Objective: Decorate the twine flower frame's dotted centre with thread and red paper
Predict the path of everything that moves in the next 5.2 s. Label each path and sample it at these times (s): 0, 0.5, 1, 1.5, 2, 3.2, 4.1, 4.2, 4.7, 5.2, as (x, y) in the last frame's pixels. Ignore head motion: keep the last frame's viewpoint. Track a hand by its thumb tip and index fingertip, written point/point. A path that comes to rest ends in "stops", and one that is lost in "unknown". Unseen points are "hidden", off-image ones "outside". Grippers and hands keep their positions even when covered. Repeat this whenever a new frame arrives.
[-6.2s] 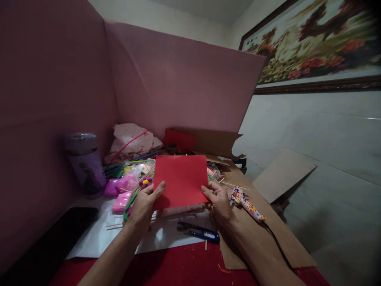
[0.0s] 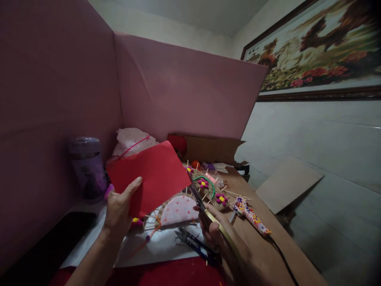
red paper sheet: (149, 177) (150, 178) (150, 176) (150, 175) (153, 176) (151, 178) (153, 181) (154, 181) (161, 187) (161, 187)

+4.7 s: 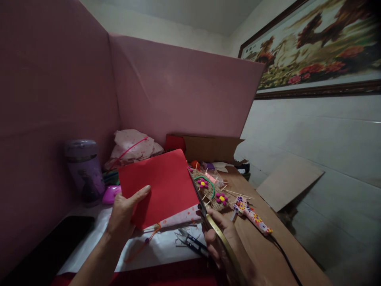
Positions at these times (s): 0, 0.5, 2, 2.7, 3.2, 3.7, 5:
red paper sheet: (158, 188) (159, 189) (168, 196) (173, 201) (173, 202) (174, 204) (176, 208)
gold-handled scissors: (208, 218) hidden (212, 216) (214, 215) (214, 214) stops
left hand: (153, 187)/(148, 185) (155, 188)/(149, 185) (163, 193)/(158, 188) (167, 197)/(164, 186) (168, 198)/(165, 192) stops

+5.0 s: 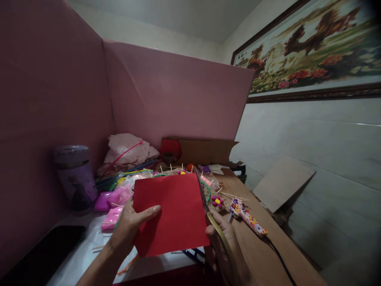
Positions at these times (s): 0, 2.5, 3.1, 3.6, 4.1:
red paper sheet: (170, 214) (101, 175) (135, 162) (152, 155) (150, 158)
narrow red paper strip: hidden (198, 209) (198, 209) (194, 203) (199, 199)
left hand: (162, 205)/(161, 199) (113, 187)/(112, 189) unknown
right hand: (207, 225)/(199, 218) (215, 166)/(213, 167) (199, 201)/(202, 208) (197, 209)/(199, 207) (201, 205)/(199, 204)

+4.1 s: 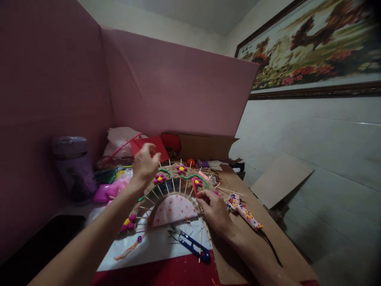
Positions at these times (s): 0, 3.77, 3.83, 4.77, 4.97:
narrow red paper strip: (197, 193) (177, 214) stops
left hand: (161, 156)/(158, 152) (163, 189)/(159, 194) stops

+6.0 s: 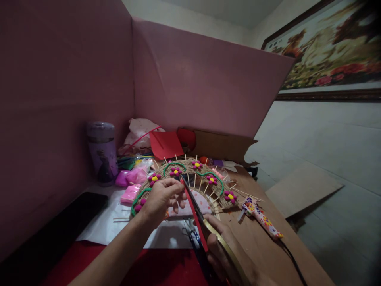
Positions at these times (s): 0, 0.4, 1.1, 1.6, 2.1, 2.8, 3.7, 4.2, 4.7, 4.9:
gold-handled scissors: (205, 222) (205, 222) (238, 196) (233, 168) hidden hidden hidden hidden hidden hidden
narrow red paper strip: (196, 215) (196, 219) (192, 211) (192, 221) (194, 218) (192, 216) (207, 214) (207, 218) (207, 224) (207, 225)
left hand: (187, 185)/(182, 190) (187, 187)/(183, 192) (189, 189)/(183, 191) (191, 192)/(188, 190) (186, 185)/(186, 189) (186, 189)/(185, 192) (193, 192)/(191, 192) (203, 202)/(202, 207) (207, 206)/(207, 211) (206, 208)/(207, 211)
right hand: (209, 232)/(195, 227) (210, 234)/(196, 229) (229, 199)/(231, 190) (243, 174)/(236, 167) (228, 168)/(225, 166) (195, 220)/(186, 223) (208, 205)/(205, 212) (215, 204)/(201, 214) (206, 208)/(202, 215) (204, 209)/(201, 215)

